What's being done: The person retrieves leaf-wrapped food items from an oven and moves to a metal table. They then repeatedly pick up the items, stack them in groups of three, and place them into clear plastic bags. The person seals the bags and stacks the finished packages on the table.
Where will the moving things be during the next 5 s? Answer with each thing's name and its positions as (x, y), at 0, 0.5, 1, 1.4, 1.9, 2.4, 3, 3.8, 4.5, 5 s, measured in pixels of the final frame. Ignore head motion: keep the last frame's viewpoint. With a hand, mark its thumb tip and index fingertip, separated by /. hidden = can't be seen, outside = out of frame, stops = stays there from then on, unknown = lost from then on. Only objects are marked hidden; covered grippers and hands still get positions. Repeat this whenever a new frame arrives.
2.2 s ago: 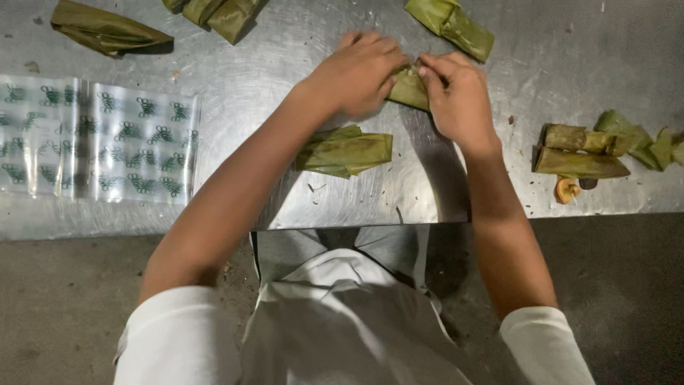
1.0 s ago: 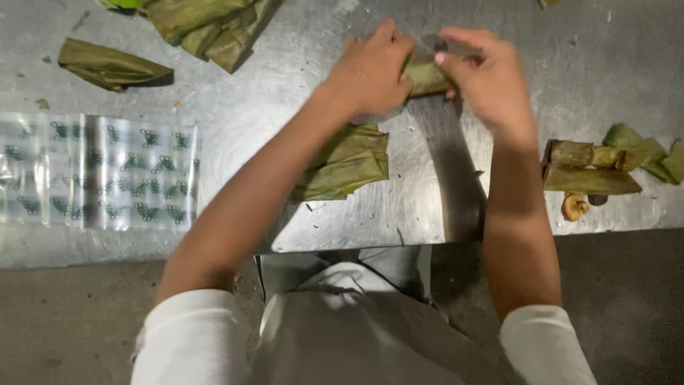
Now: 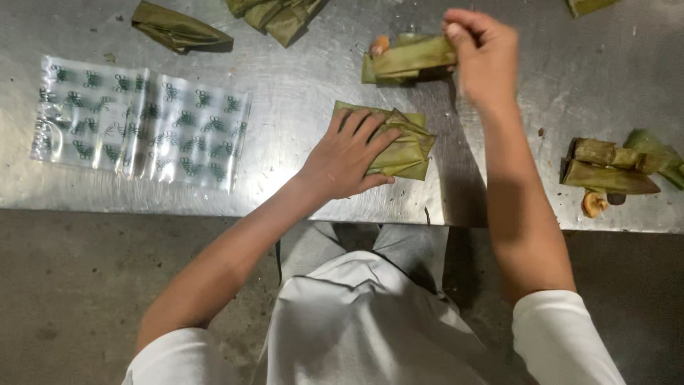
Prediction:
stack of leaf-wrapped cakes: (387, 142) (402, 121) (403, 114) (401, 141) (390, 173) (398, 160) (397, 174) (392, 164) (389, 169) (396, 155)
leaf-wrapped cake: (411, 57) (407, 92) hidden hidden hidden hidden hidden hidden hidden hidden
leaf-wrapped cake: hidden hidden hidden hidden hidden hidden (394, 199) (406, 197) (369, 240) (369, 240)
bunch of green leaf-wrapped cakes: hidden hidden hidden hidden outside (545, 6) (481, 53) hidden hidden hidden
left hand: (393, 183)/(396, 126) (412, 156)/(399, 62) (413, 165)/(397, 72) (427, 176)/(411, 103) (412, 191)/(388, 124) (421, 201)/(400, 124) (437, 106)/(449, 68) (413, 181)/(410, 156) unknown
right hand: (448, 32)/(444, 22) (412, 78)/(414, 64) (404, 100)/(413, 67) (411, 125)/(405, 95) unknown

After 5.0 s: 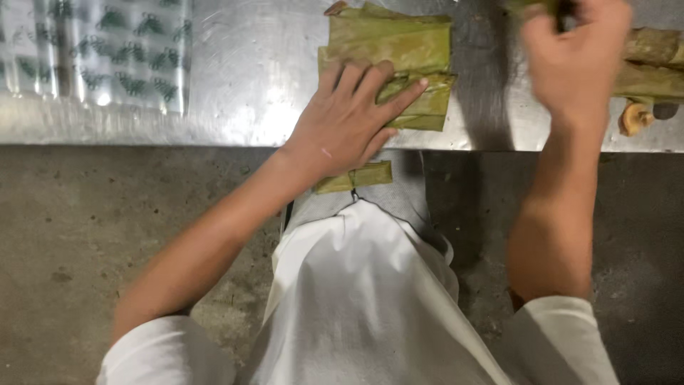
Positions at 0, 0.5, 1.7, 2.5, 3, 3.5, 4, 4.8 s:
stack of leaf-wrapped cakes: (387, 70) (394, 74) (452, 2) outside outside (434, 11) (385, 22) (376, 38)
clear printed plastic bag: (134, 53) (134, 53) (150, 40) (296, 30) (291, 35) (261, 32) (289, 57) (238, 21)
left hand: (394, 128)/(420, 86) (342, 175)/(351, 153) (180, 42)/(180, 2) (286, 51)/(306, 61) (282, 40)/(299, 24) (332, 30)/(343, 12) (338, 8)/(351, 10) (305, 68)/(300, 34)

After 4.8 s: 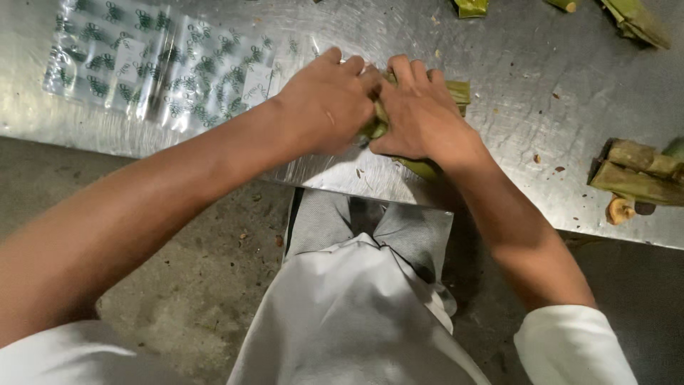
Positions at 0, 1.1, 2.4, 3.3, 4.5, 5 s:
stack of leaf-wrapped cakes: (411, 118) (390, 107) (403, 93) hidden (353, 87) (328, 52)
clear printed plastic bag: (299, 86) (300, 80) (312, 53) (373, 90) (342, 85) (325, 52)
left hand: (349, 132)/(349, 105) (349, 100)/(345, 86) (367, 139)/(406, 33) (468, 115)/(495, 69) (419, 147)/(427, 70) (406, 95)/(409, 82)
right hand: (380, 149)/(376, 82) (375, 138)/(372, 58) (404, 101)/outside (425, 99)/(452, 3) (436, 94)/(431, 69) (439, 124)/(466, 68)

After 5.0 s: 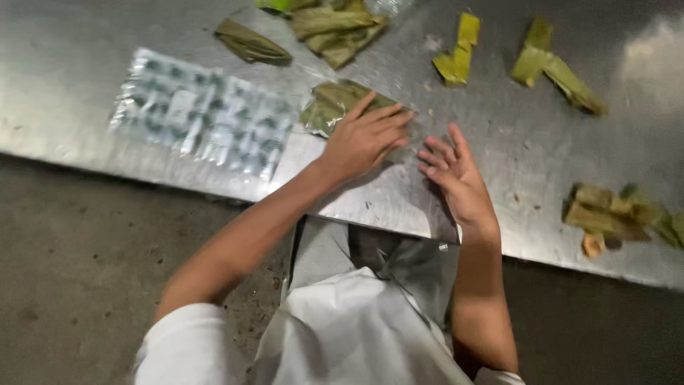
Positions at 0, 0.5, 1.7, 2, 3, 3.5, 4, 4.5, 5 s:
stack of leaf-wrapped cakes: (347, 112) (448, 91) hidden hidden hidden hidden hidden hidden hidden
clear printed plastic bag: (344, 112) (450, 90) hidden hidden hidden hidden hidden hidden hidden
bunch of dark leaf-wrapped cakes: (337, 30) (337, 30) (354, 35) (370, 91) (360, 84) stops
leaf-wrapped cake: hidden hidden hidden hidden (417, 165) (401, 169) stops
leaf-wrapped cake: hidden hidden hidden hidden (372, 118) (386, 111) (403, 118) (419, 124) (420, 140)
leaf-wrapped cake: hidden hidden hidden hidden hidden hidden (466, 56) (423, 96) (424, 126)
left hand: (409, 146)/(410, 137) (457, 29)/outside (368, 55)/(350, 24) (382, 117)/(371, 75) (412, 184)/(411, 142) (382, 143)/(385, 114) (461, 60)/(457, 50) (412, 101)/(394, 94) (405, 138)/(404, 122)
right hand: (435, 170)/(455, 128) (502, 93)/(508, 61) unknown

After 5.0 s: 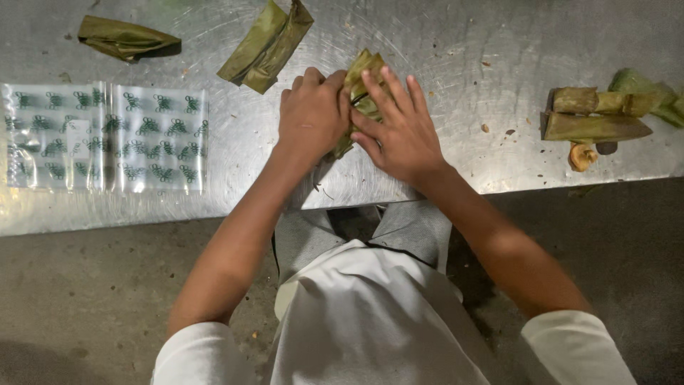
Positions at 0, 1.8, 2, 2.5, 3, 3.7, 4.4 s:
leaf-wrapped cake: (353, 134) (457, 122) (478, 115) (368, 132) (380, 173) (381, 179) (388, 172)
leaf-wrapped cake: (361, 73) (457, 94) (482, 87) (367, 102) (384, 146) (382, 152) (388, 146)
bunch of green leaf-wrapped cakes: hidden hidden outside (527, 28) stops
leaf-wrapped cake: hidden hidden hidden hidden outside (383, 91) (389, 80)
left hand: (344, 95)/(340, 75) (440, 142)/(449, 84) (455, 137)/(476, 79) (362, 157)/(366, 102) (370, 188)/(383, 135) (364, 198)/(383, 147) (378, 185)/(380, 117)

